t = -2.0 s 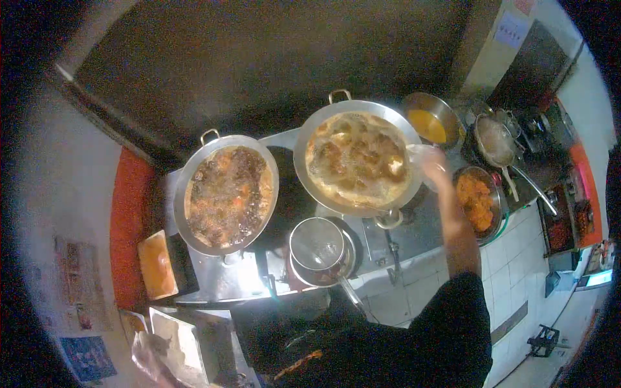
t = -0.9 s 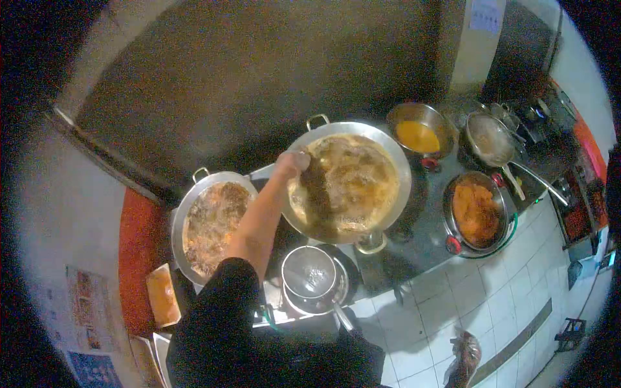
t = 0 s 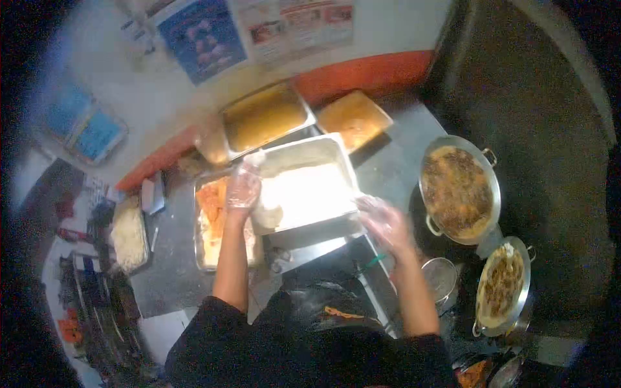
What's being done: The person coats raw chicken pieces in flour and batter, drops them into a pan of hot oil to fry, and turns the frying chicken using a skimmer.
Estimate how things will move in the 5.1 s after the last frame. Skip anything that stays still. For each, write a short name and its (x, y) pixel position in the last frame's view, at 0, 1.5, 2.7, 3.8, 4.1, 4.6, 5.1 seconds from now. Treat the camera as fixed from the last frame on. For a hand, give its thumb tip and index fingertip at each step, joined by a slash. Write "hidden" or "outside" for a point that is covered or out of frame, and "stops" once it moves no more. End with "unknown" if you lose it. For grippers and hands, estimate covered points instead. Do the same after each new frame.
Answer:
flour-coated chicken piece: hidden (304, 183) (520, 290) hidden hidden hidden hidden
left hand: (259, 179)/(258, 160) (259, 196)/(263, 186) (304, 200)/(302, 181) (374, 225)/(389, 207) (356, 205)/(361, 190) (280, 172)/(284, 170) (267, 162)/(276, 161)
right hand: (364, 219)/(366, 200) (312, 177)/(311, 175) (524, 285)/(525, 286) (520, 282)/(520, 271) (397, 215)/(383, 205) (308, 188)/(303, 180) (276, 187)/(283, 174)

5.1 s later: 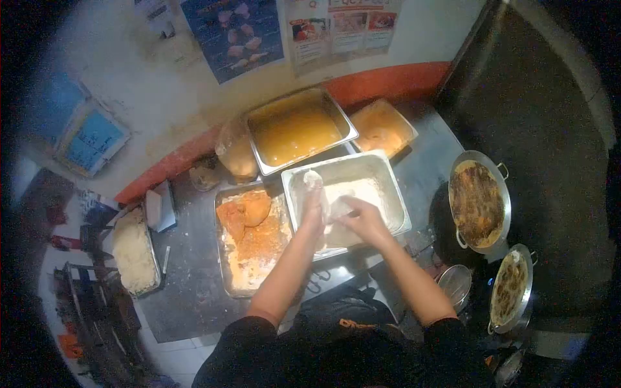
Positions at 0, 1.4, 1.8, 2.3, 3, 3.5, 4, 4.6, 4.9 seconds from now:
long-handled wire mesh skimmer: (454, 286) (451, 285) (452, 299) (533, 290) (528, 293) (529, 288) (516, 298) (533, 297) (522, 297)
left hand: (318, 183)/(323, 181) (386, 275)/(386, 264) (409, 322)/(410, 313) (332, 353)/(329, 349) (357, 308)/(354, 306) (363, 321)/(358, 317) (368, 359)/(368, 356) (371, 339)/(369, 338) (376, 340)/(375, 339)
right hand: (340, 216)/(344, 200) (440, 332)/(437, 331) (445, 356)/(439, 358) (506, 363)/(507, 358) (518, 332)/(515, 335) (525, 333)/(523, 331) (517, 340)/(517, 340) (525, 346)/(523, 346) (517, 346)/(516, 343)

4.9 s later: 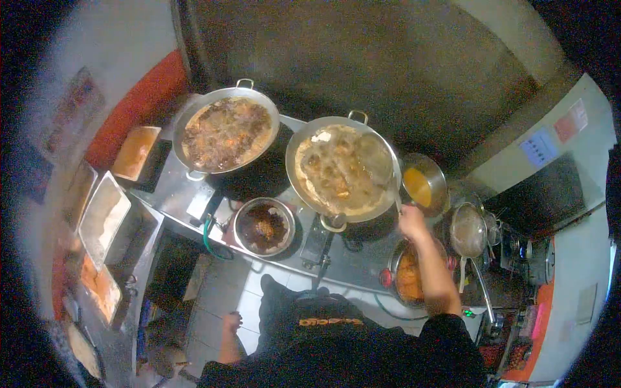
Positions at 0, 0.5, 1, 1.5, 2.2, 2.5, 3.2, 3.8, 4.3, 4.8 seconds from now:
long-handled wire mesh skimmer: (375, 160) (369, 160) (377, 154) (368, 155) (370, 170) (378, 153) (353, 146) (367, 156) (364, 156) (355, 153)
right hand: (402, 215)/(398, 213) (387, 209)/(385, 211) (396, 214)/(392, 211) (391, 213)/(386, 208) (390, 215)/(391, 216) (405, 220)/(400, 212) (405, 202)/(401, 194) (416, 204)/(412, 206) (408, 212)/(401, 207) (384, 202)/(384, 204)

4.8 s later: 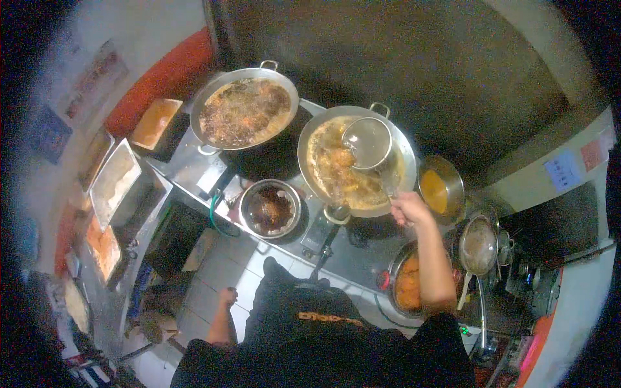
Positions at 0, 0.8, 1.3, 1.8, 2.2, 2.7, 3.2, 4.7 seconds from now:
long-handled wire mesh skimmer: (366, 144) (342, 150) (330, 144) (369, 153) (393, 163) (406, 178) (463, 276) (427, 154)
golden fried chicken piece: (341, 157) (318, 149) (315, 137) (353, 140) (380, 152) (394, 166) (457, 269) hidden
left hand: (235, 292)/(236, 291) (238, 291)/(239, 289) (233, 287)/(235, 288) (238, 291)/(237, 289) (236, 273)/(237, 272) (235, 277)/(237, 278) (239, 269)/(242, 269) (242, 271)/(242, 271)
right hand: (390, 201)/(390, 202) (359, 204)/(361, 204) (348, 195)/(347, 197) (376, 217)/(375, 218) (386, 234)/(385, 234) (391, 257)/(390, 251) (421, 333)/(420, 331) (420, 221)/(418, 221)

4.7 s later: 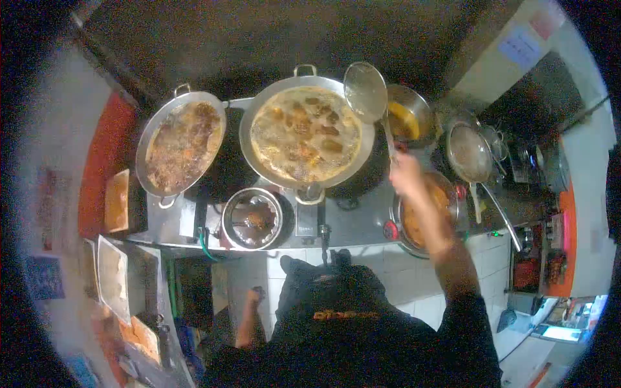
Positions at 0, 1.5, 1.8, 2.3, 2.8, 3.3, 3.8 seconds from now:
long-handled wire mesh skimmer: (366, 92) (344, 130) (351, 119) (350, 87) (354, 92) (361, 105) (397, 147)
left hand: (261, 287)/(262, 287) (299, 310)/(297, 306) (309, 307)/(307, 304) (306, 302)/(306, 297) (301, 249)/(298, 252) (303, 244)/(305, 244) (312, 243)/(315, 245)
right hand: (393, 163)/(391, 164) (388, 177)/(385, 175) (400, 150)/(397, 151) (407, 131)/(404, 133) (396, 165)/(391, 157) (402, 183)/(396, 176) (374, 209)/(372, 200)

